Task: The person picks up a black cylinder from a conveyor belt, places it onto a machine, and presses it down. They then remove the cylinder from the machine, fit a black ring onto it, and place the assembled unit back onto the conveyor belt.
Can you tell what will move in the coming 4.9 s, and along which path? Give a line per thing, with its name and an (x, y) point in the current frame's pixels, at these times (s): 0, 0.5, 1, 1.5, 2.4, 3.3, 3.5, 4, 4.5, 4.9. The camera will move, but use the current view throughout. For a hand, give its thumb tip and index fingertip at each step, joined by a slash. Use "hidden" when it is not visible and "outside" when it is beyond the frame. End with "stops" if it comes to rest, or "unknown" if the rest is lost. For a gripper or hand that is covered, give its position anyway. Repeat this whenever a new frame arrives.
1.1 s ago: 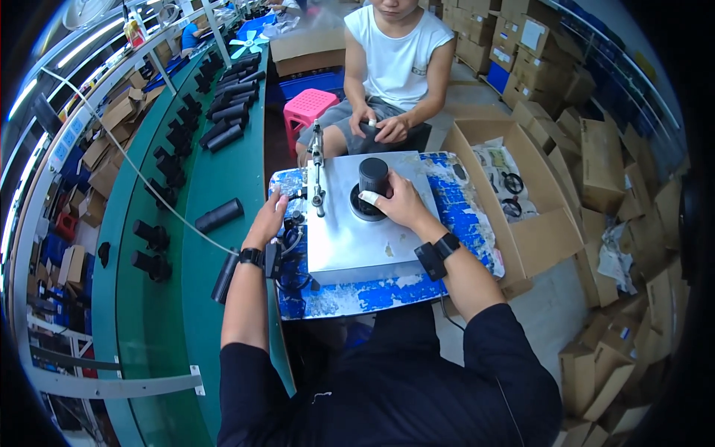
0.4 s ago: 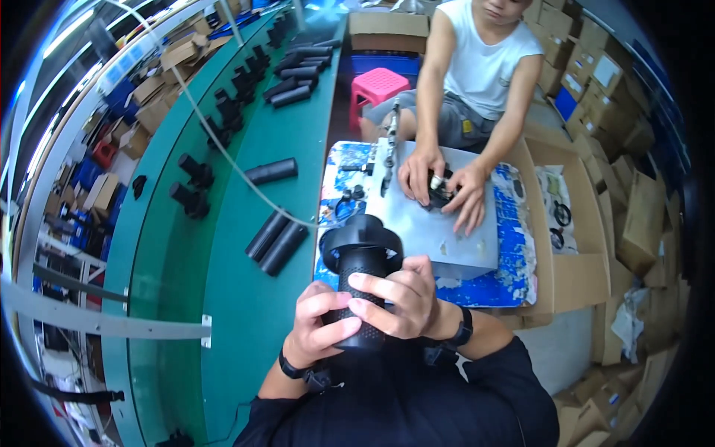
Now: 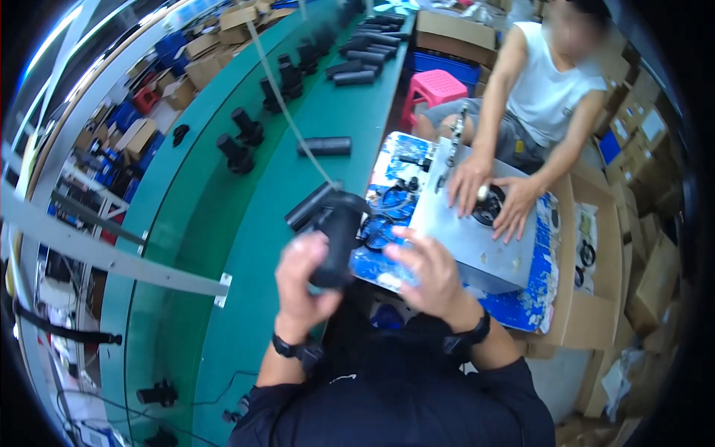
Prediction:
black cylinder with ring: (337, 239) (202, 215) (228, 168) stops
black cylinder with ring: (309, 207) (309, 207) (309, 207) (309, 207) (390, 268) (505, 183) (503, 185) (499, 184) stops
left hand: (343, 270)/(327, 247) (203, 207)/(184, 204) (304, 157)/(301, 129) (306, 201)/(300, 174) (416, 288)/(385, 240) (338, 264)/(342, 252) (336, 264)/(341, 251) (335, 264)/(341, 252) (347, 269)/(352, 254) (415, 177)/(415, 169)
right hand: (392, 271)/(391, 251) (421, 258)/(421, 242) (415, 258)/(416, 242) (420, 258)/(420, 243) (387, 288)/(406, 255) (484, 195)/(514, 174) (487, 183)/(519, 163) (487, 184)/(502, 168) (488, 192)/(499, 168) (485, 196)/(503, 178)

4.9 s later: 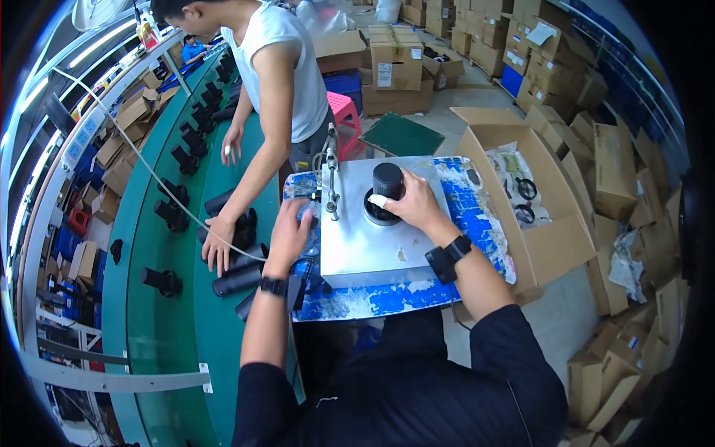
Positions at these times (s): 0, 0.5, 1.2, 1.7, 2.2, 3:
black cylinder with ring: (387, 188) (388, 188) (302, 322) (188, 317) (162, 323) (158, 314)
left hand: (310, 214)/(308, 206) (292, 222)/(284, 208) (326, 355)/(304, 350) (198, 312)/(168, 309) (166, 316)/(142, 317) (259, 348)/(251, 345)
right hand: (378, 200)/(390, 174) (378, 199)/(391, 175) (317, 334)/(304, 334) (332, 288)/(320, 271) (347, 275)/(344, 265) (349, 269)/(346, 259)

